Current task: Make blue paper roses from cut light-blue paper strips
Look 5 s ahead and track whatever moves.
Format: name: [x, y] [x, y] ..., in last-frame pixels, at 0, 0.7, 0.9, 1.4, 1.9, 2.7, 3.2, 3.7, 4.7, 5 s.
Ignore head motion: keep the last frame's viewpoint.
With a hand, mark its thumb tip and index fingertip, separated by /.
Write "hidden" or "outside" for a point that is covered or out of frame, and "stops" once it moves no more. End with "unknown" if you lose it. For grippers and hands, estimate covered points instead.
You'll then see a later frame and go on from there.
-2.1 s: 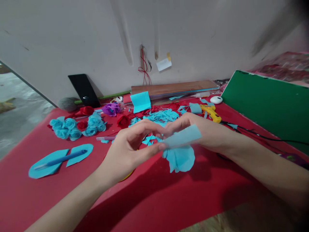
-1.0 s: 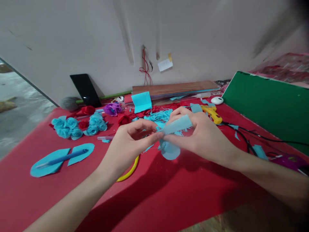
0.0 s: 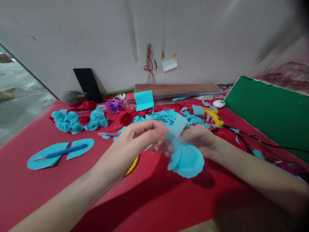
light-blue paper rose with wrapping strip: [184, 154] [188, 156] [193, 161] [189, 157] [181, 148] [178, 142] [171, 128] [172, 127] [171, 127] [170, 132]
left hand: [170, 129]/[171, 143] [172, 133]/[174, 140] [173, 142]/[174, 143] [173, 137]/[173, 139] [168, 136]/[167, 134] [164, 131]/[165, 134] [155, 125]/[153, 131] [156, 126]/[153, 133] [161, 136]/[170, 138] [166, 134]/[174, 136]
right hand: [178, 141]/[173, 144] [181, 144]/[176, 149] [183, 145]/[180, 154] [179, 143]/[175, 143] [173, 138]/[176, 145] [168, 133]/[169, 143] [178, 117]/[179, 116] [176, 129]/[174, 133] [172, 133]/[169, 130] [171, 134]/[169, 131]

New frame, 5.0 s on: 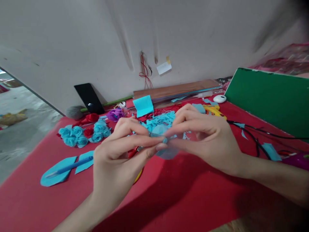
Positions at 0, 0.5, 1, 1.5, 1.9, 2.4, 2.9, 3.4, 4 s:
light-blue paper rose with wrapping strip: [166, 140] [165, 144] [166, 147] [165, 144] [163, 143] [167, 140] [169, 133] [174, 132] [170, 131]
left hand: [162, 143]/[169, 146] [152, 146]/[171, 121] [162, 137]/[166, 138] [161, 138]/[163, 140] [158, 139]/[160, 140] [161, 138]/[167, 139] [168, 145]/[171, 143] [159, 153]/[174, 146] [161, 147]/[173, 147]
right hand: [167, 142]/[164, 140] [168, 133]/[168, 129] [167, 134]/[168, 132] [167, 138]/[166, 135] [165, 138]/[165, 134] [170, 135]/[178, 137] [175, 139]/[177, 148] [175, 149]/[177, 149] [172, 141]/[171, 142]

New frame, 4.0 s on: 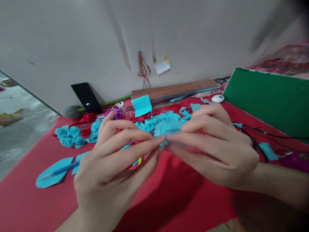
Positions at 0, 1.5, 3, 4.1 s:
light-blue paper rose with wrapping strip: [167, 131] [158, 159] [151, 165] [153, 153]
left hand: [158, 148]/[170, 148] [169, 147]/[171, 152] [165, 148]/[167, 147] [157, 141]/[155, 138]
right hand: [169, 142]/[168, 143] [172, 138]/[168, 132] [176, 141]/[171, 150] [167, 138]/[167, 144]

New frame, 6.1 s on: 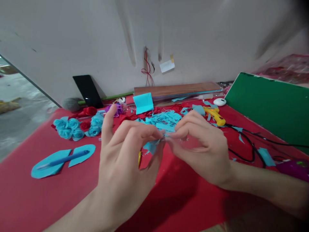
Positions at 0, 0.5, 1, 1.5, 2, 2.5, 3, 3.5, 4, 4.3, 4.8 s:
light-blue paper rose with wrapping strip: [156, 142] [156, 139] [169, 155] [173, 152] [171, 148] [169, 146] [169, 150] [169, 148] [174, 154] [175, 155] [178, 154]
left hand: [156, 143]/[159, 141] [152, 140]/[152, 141] [167, 141]/[165, 126] [161, 138]/[161, 131] [161, 137]/[160, 138] [156, 137]/[158, 139] [160, 140]/[160, 140] [163, 140]/[159, 142] [161, 141]/[168, 144] [162, 141]/[163, 147] [154, 134]/[163, 123]
right hand: [169, 135]/[176, 145] [168, 137]/[170, 141] [169, 151]/[162, 143] [166, 143]/[167, 144] [165, 141]/[167, 143] [165, 140]/[164, 140] [167, 141]/[168, 145] [168, 142]/[171, 146] [168, 143]/[166, 144] [166, 146]/[166, 148] [167, 139]/[170, 143]

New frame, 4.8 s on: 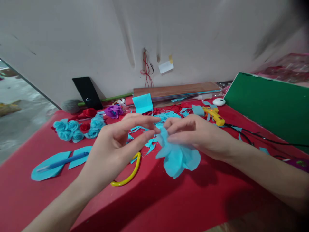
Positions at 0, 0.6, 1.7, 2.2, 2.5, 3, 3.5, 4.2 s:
light-blue paper rose with wrapping strip: [177, 155] [177, 174] [186, 190] [186, 186] [185, 179] [182, 178] [175, 149] [167, 128]
left hand: [152, 136]/[161, 125] [161, 149]/[165, 148] [168, 168]/[175, 172] [162, 172]/[162, 173] [153, 145]/[161, 146] [160, 169]/[168, 169] [155, 149]/[166, 148] [155, 136]/[157, 133]
right hand: [166, 141]/[168, 145] [165, 154]/[166, 156] [171, 167]/[164, 169] [170, 171]/[176, 174] [170, 170]/[172, 173] [168, 173]/[176, 175] [164, 135]/[166, 146] [168, 126]/[160, 119]

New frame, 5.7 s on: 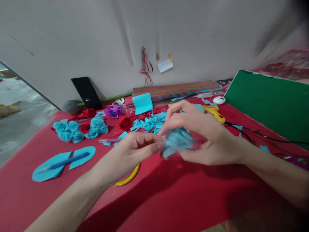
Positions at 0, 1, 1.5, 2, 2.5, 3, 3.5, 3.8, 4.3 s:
light-blue paper rose with wrapping strip: [176, 140] [169, 128] [169, 133] [174, 138] [171, 134] [168, 96] [186, 98] [182, 95] hidden
yellow hot glue gun: [215, 113] [215, 113] [215, 113] [216, 104] [218, 94] [214, 103] [203, 115] [204, 115] [226, 99]
left hand: [165, 145]/[167, 159] [162, 140]/[163, 150] [164, 142]/[165, 147] [169, 146]/[169, 152] [168, 142]/[169, 148] [166, 103]/[168, 105] [178, 102]/[179, 102] [176, 99]/[177, 100] unknown
right hand: [181, 144]/[163, 139] [192, 117]/[179, 100] [214, 105]/[215, 103] unknown

